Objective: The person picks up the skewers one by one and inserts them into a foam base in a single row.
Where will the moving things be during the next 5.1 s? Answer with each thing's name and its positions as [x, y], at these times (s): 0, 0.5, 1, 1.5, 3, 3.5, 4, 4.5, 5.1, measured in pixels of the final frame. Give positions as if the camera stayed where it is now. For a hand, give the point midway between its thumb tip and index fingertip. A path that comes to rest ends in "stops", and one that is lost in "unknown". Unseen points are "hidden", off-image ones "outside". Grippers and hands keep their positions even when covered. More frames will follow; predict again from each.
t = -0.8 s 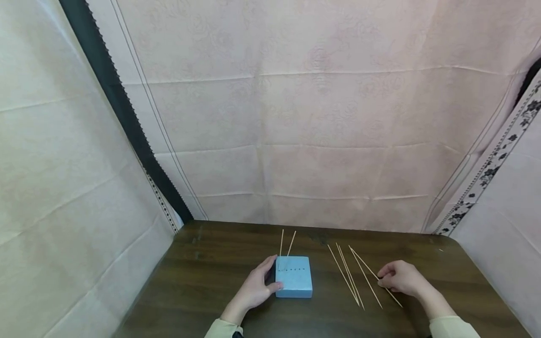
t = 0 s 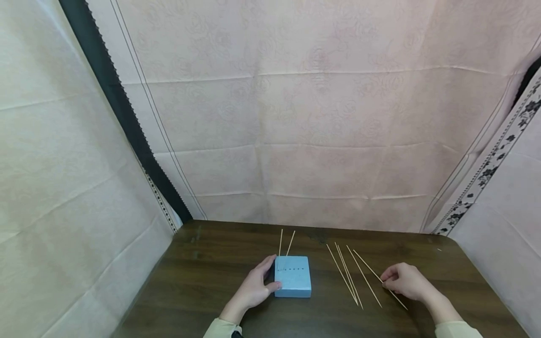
thin wooden skewer: [380, 280] [386, 278] [386, 271] [378, 263] [334, 244] [315, 238] [303, 240] [303, 241] [300, 244]
right hand: [380, 283] [385, 281] [385, 275] [376, 268] [325, 252] [307, 248] [294, 248] [293, 250] [291, 252]

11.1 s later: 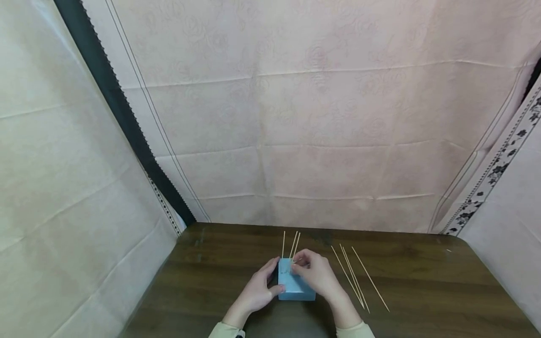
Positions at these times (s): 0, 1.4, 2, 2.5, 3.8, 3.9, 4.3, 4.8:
right hand: [290, 264] [290, 264] [290, 264] [290, 265] [338, 263] [344, 263] [361, 265] [369, 270]

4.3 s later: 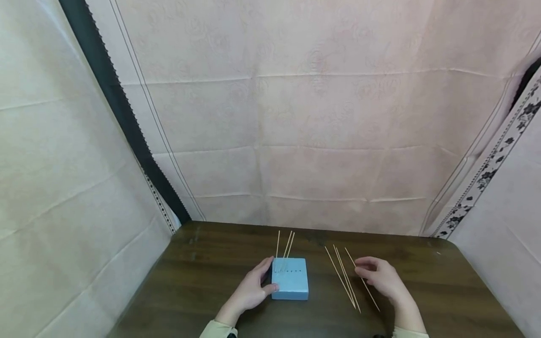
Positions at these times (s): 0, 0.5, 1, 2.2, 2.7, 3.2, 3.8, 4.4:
right hand: [353, 266] [361, 271] [361, 278] stops

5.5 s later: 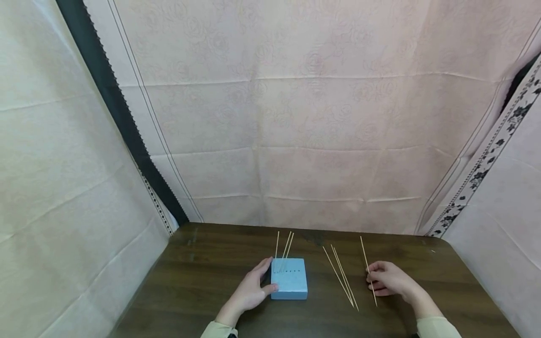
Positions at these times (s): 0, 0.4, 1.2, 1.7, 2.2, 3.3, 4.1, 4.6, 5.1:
thin wooden skewer: [369, 270] [366, 263] [349, 254] [347, 248] [336, 251] [303, 245] [297, 249] stops
right hand: [366, 274] [363, 266] [343, 263] [338, 260] [324, 262] [292, 255] [287, 259] [291, 252] [288, 260]

